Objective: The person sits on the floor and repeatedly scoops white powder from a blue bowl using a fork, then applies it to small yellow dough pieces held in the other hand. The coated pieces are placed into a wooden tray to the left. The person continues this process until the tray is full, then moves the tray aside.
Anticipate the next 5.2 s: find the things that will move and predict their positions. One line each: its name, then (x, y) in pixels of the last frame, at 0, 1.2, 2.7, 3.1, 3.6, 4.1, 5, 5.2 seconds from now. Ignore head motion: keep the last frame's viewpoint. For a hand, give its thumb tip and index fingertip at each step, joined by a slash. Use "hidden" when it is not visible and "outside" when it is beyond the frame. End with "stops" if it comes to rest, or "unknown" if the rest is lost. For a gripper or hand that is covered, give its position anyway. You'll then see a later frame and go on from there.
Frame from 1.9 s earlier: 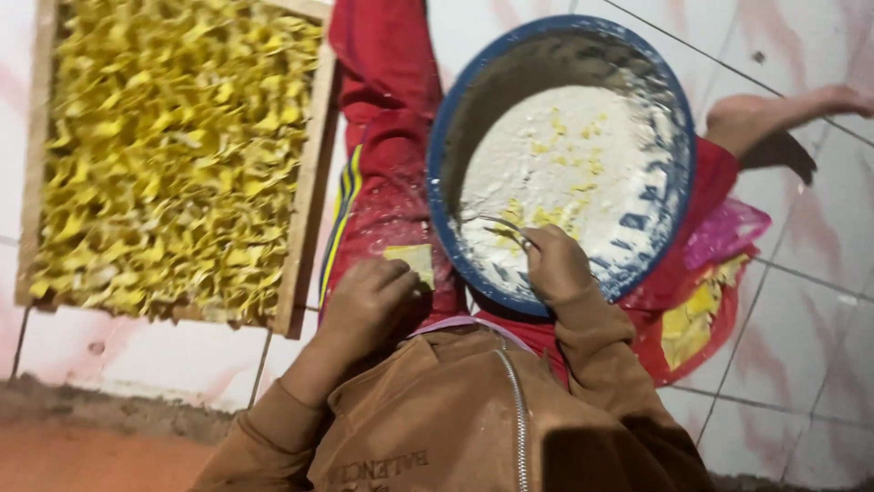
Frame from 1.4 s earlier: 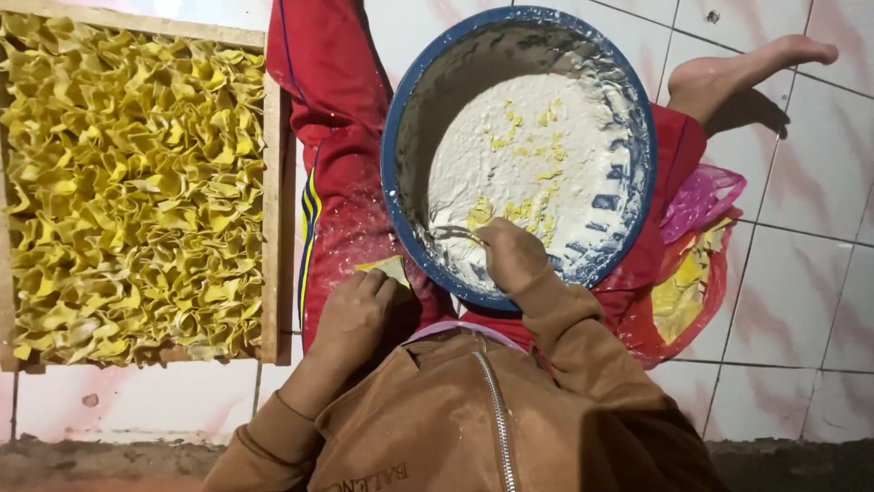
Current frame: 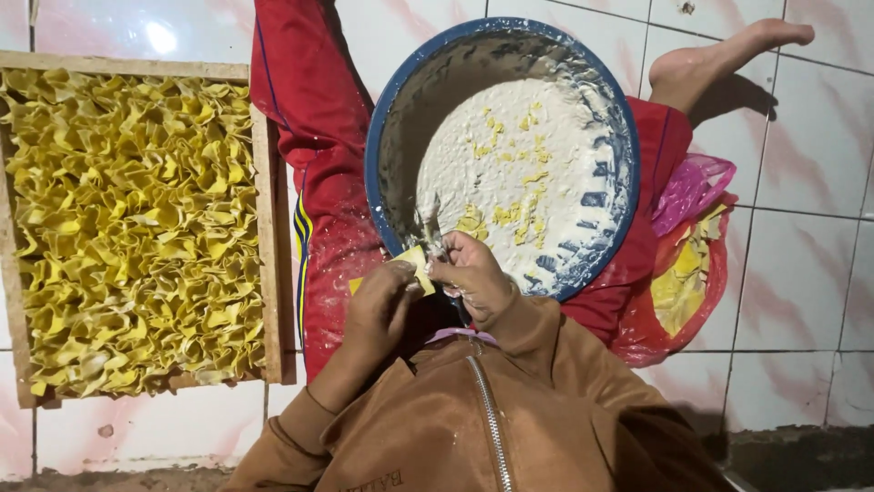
metal fork: (440, 246) (441, 243) (466, 245) (472, 240) (495, 230) (497, 228) (498, 219) (487, 214)
yellow dough wrapper: (411, 268) (323, 261) (439, 228) (439, 244) (447, 238) (446, 239) (451, 240) (461, 234)
yellow dough wrapper: hidden (412, 262) hidden hidden (395, 249) stops
left hand: (417, 288)/(414, 285) (295, 275)/(302, 264) (410, 223)/(426, 224) (437, 224)/(441, 248) (438, 232)/(442, 226) (447, 231)/(447, 225) (452, 234)/(447, 222) (458, 235)/(451, 221)
right hand: (423, 265)/(435, 253) (443, 266)/(442, 252) (463, 241)/(463, 237) (457, 238)/(454, 225) (481, 224)/(476, 226) (479, 223)/(472, 224) (483, 219)/(474, 231) (465, 236)/(469, 216)

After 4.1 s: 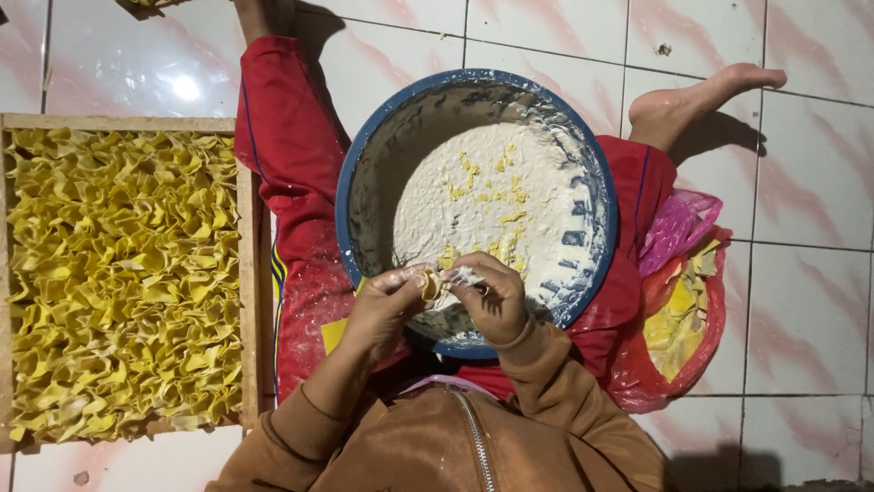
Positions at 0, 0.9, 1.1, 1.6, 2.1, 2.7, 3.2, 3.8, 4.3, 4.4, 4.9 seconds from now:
metal fork: (467, 279) (474, 267) (459, 264) (449, 269) (440, 275) (453, 265) (442, 256) (445, 271) (439, 258) (436, 271) (438, 285)
yellow dough wrapper: (429, 284) (435, 282) (442, 278) (417, 279) (416, 291) (417, 295) (160, 428) hidden hidden hidden hidden
yellow dough wrapper: (362, 286) (362, 286) (362, 286) (362, 286) (362, 286) (362, 286) (362, 286) (362, 286) (375, 291) (378, 292) (391, 298)
left hand: (424, 279)/(427, 272) (428, 283)/(424, 270) (431, 285)/(425, 271) (402, 279)/(397, 267) (415, 292)/(409, 283) (414, 317)/(415, 300) (169, 425)/(165, 424) (212, 390)/(184, 372) (407, 313)/(405, 308) (414, 314)/(414, 312) (390, 308)/(392, 298)
right hand: (448, 275)/(442, 275) (458, 268)/(451, 279) (436, 286)/(441, 266) (438, 294)/(441, 269) (430, 285)/(424, 274) (441, 292)/(444, 275) (437, 279)/(434, 266) (460, 286)/(449, 270) (452, 268)/(441, 260) (450, 277)/(439, 271) (448, 289)/(442, 282)

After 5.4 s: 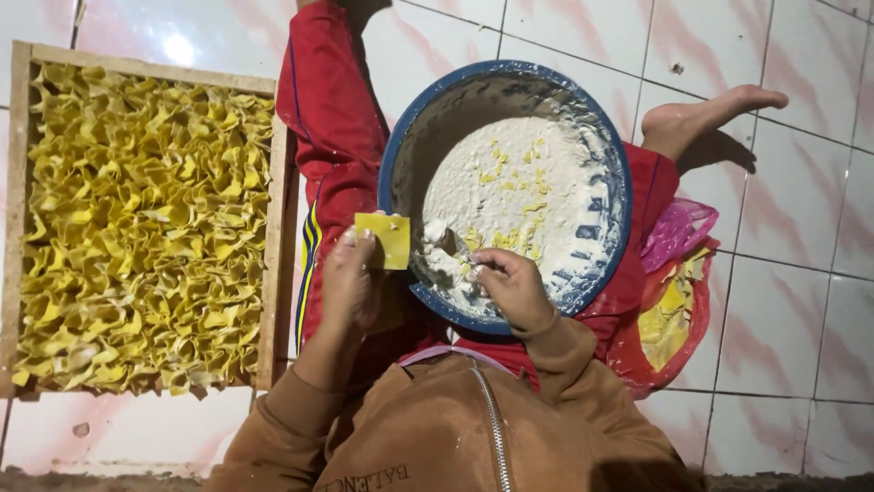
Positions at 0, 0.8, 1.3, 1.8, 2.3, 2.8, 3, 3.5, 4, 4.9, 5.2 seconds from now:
metal fork: (466, 258) (457, 261) (464, 270) (459, 267) (462, 262) (467, 262) (483, 258) (482, 253) (478, 251) (468, 261) (475, 258)
yellow dough wrapper: (382, 241) (415, 243) (438, 257) (436, 268) (439, 274) (446, 277) (444, 279) (450, 280) (459, 268) (450, 272) (447, 269)
left hand: (371, 230)/(370, 223) (387, 234)/(401, 228) (404, 253)/(424, 253) (406, 254)/(424, 255) (429, 264)/(434, 254) (428, 272)/(429, 260) (431, 275)/(433, 263) (438, 279)/(438, 267) (446, 281)/(453, 269) (441, 274)/(432, 260) (439, 270)/(430, 258)
right hand: (478, 268)/(472, 253) (474, 274)/(464, 263) (454, 263)/(455, 258) (450, 262)/(451, 257) (455, 264)/(455, 256) (461, 266)/(460, 257) (480, 271)/(478, 280) (475, 270)/(478, 282) (451, 279)/(466, 265) (461, 270)/(459, 260) (461, 267)/(458, 261)

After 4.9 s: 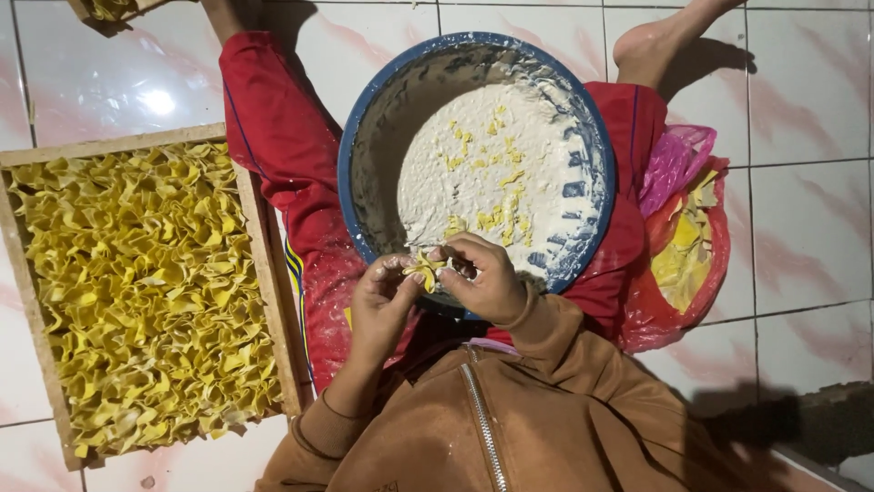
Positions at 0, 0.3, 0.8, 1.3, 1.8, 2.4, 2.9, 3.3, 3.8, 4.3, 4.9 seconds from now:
metal fork: (444, 254) (451, 249) (450, 235) (455, 234) (449, 227) (444, 230) (444, 231) (440, 234) (440, 239) (471, 242) (443, 249)
yellow dough wrapper: (427, 271) (425, 267) (423, 267) (434, 266) (213, 382) (216, 423) (214, 412) (213, 415) hidden hidden hidden
yellow dough wrapper: (348, 318) (348, 318) (348, 318) (348, 318) (348, 318) (348, 318) (348, 318) (348, 318) (348, 318) (377, 308) (350, 297)
left hand: (420, 273)/(409, 262) (418, 270)/(406, 260) (424, 275)/(412, 259) (432, 287)/(431, 275) (217, 380)/(209, 379) (219, 423)/(217, 426) (220, 412)/(214, 414) (218, 415)/(211, 417) (260, 370)/(257, 370) (402, 327)/(404, 322) (327, 290)/(327, 299)
right hand: (438, 266)/(435, 256) (440, 261)/(435, 256) (436, 262)/(437, 254) (447, 261)/(443, 247) (450, 245)/(448, 238) (446, 246)/(440, 240) (447, 245)/(442, 240) (447, 251)/(441, 245) (444, 255)/(439, 247) (486, 248)/(477, 239) (456, 247)/(448, 246)

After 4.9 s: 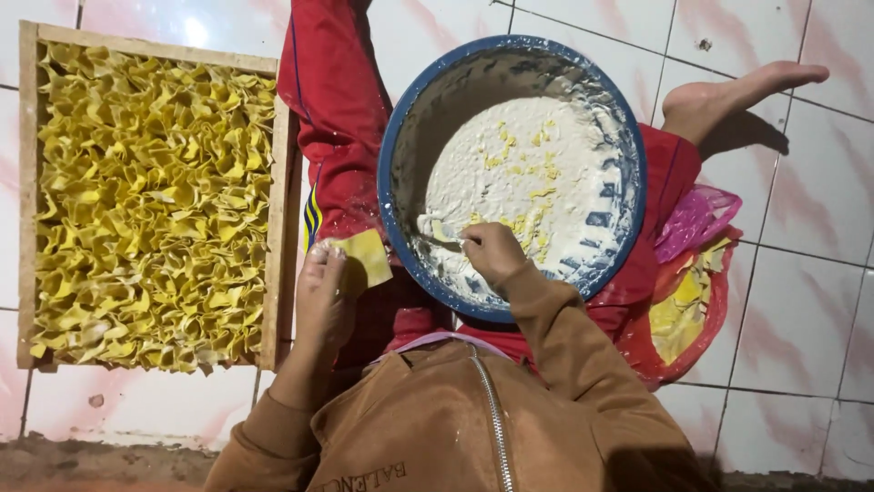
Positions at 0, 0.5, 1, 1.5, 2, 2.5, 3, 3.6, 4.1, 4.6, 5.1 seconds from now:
metal fork: (453, 243) (466, 236) (483, 222) (494, 242) (507, 238) (501, 242) (505, 225) (502, 234) (494, 238) stops
yellow dough wrapper: (362, 260) (424, 221) (396, 193) (463, 233) (465, 232) (460, 239) (466, 237) (475, 233) (466, 237) (469, 234) (476, 238)
left hand: (340, 248)/(338, 256) (403, 208)/(412, 212) (364, 182)/(376, 187) (446, 224)/(451, 248) (445, 229)/(453, 218) (451, 237)/(450, 225) (456, 236)/(452, 226) (467, 232)/(464, 221) (459, 246)/(456, 239) (459, 241)/(454, 228) (470, 248)/(479, 243)
right hand: (466, 244)/(459, 241) (474, 236)/(465, 223) (489, 227)/(480, 215) (477, 243)/(471, 231) (490, 225)/(489, 225) (480, 234)/(478, 223) (485, 230)/(482, 231) (480, 238)/(483, 226) (480, 232)/(484, 228) (479, 237)/(480, 229) (475, 240)/(476, 226)

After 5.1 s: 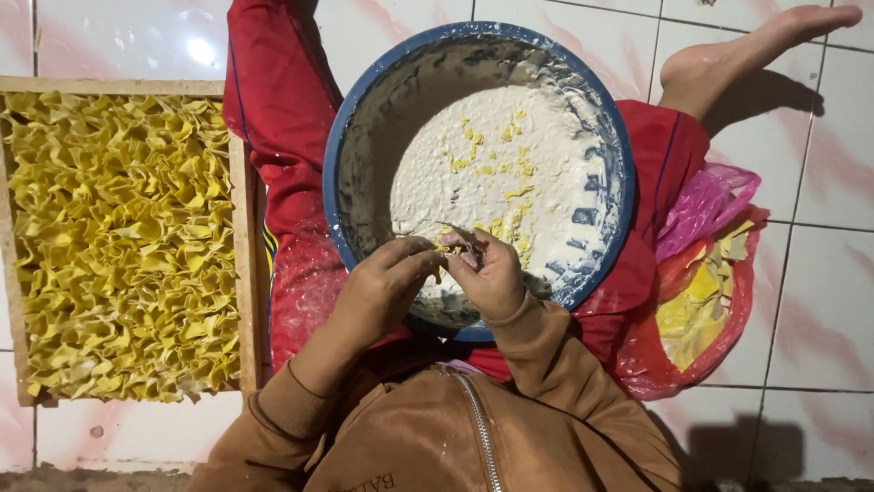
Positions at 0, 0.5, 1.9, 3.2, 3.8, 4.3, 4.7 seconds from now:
metal fork: (466, 243) (485, 240) (473, 238) (468, 227) (468, 225) (465, 228) (460, 230)
wooden tray of yellow dumplings: (126, 242) (126, 242) (143, 247) (48, 203) (1, 187) outside outside
yellow dough wrapper: (441, 254) (268, 286) hidden hidden hidden hidden hidden
left hand: (431, 267)/(441, 261) (266, 289)/(269, 285) (264, 368)/(248, 365) (200, 224)/(176, 209) (169, 186)/(134, 163) (143, 167)/(117, 143) (118, 193)/(91, 144)
right hand: (445, 254)/(445, 240) (457, 249)/(458, 236) (455, 247)/(454, 238) (456, 237)/(453, 231) stops

